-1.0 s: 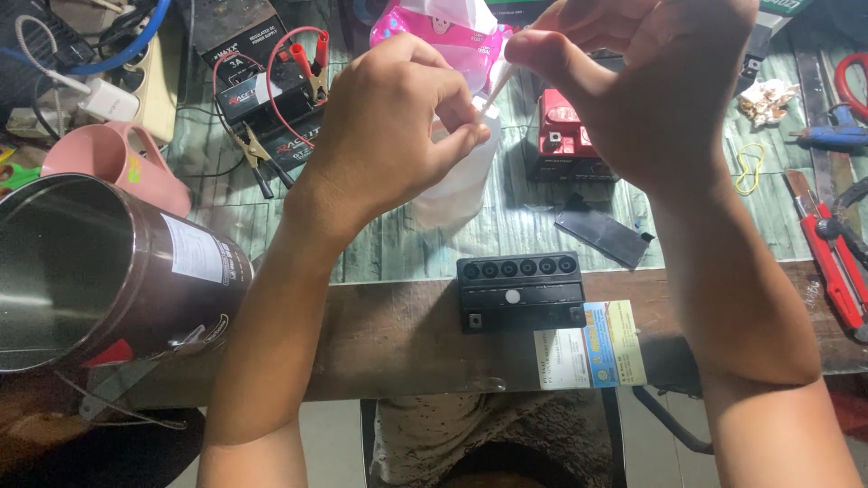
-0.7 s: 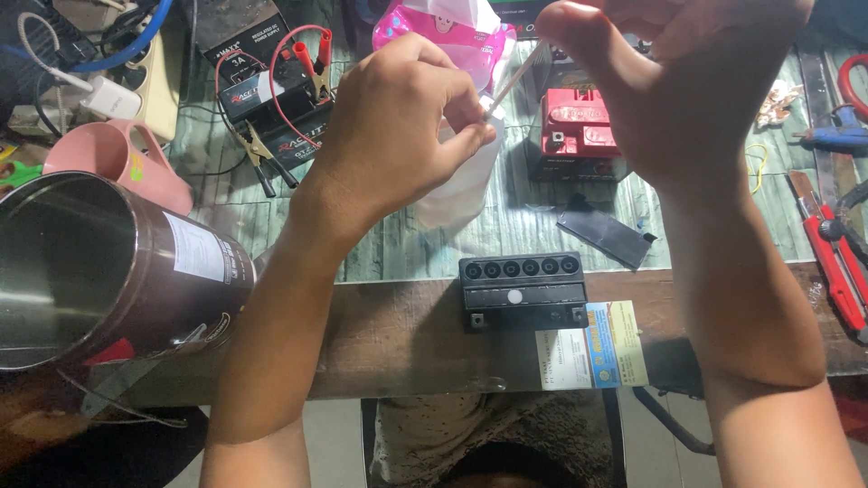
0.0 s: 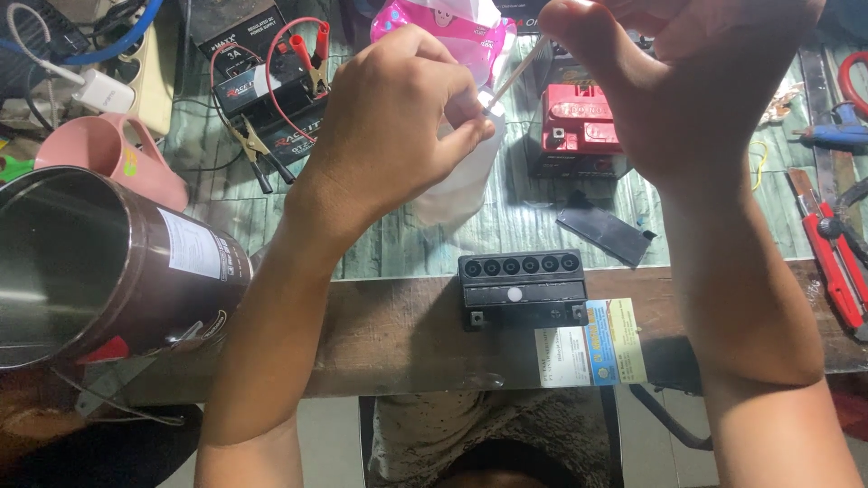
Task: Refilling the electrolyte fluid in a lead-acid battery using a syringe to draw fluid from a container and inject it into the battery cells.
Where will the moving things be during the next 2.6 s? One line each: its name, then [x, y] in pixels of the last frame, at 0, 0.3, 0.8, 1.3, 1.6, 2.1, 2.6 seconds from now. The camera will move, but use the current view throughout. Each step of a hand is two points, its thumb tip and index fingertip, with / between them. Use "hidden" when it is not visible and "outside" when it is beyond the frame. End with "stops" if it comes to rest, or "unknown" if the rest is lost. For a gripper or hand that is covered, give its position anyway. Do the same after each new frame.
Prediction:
clear plastic syringe: [488, 102] [489, 102] [481, 95] [475, 94] [475, 91] [468, 74] [497, 67]
left hand: [489, 130]/[465, 117] [488, 129]/[464, 117] [478, 118]/[452, 107] [472, 116]/[445, 103] [478, 118]/[446, 109] [473, 96]/[439, 96] [521, 115]/[465, 90]
right hand: [554, 3]/outside outside/[593, 8] unknown

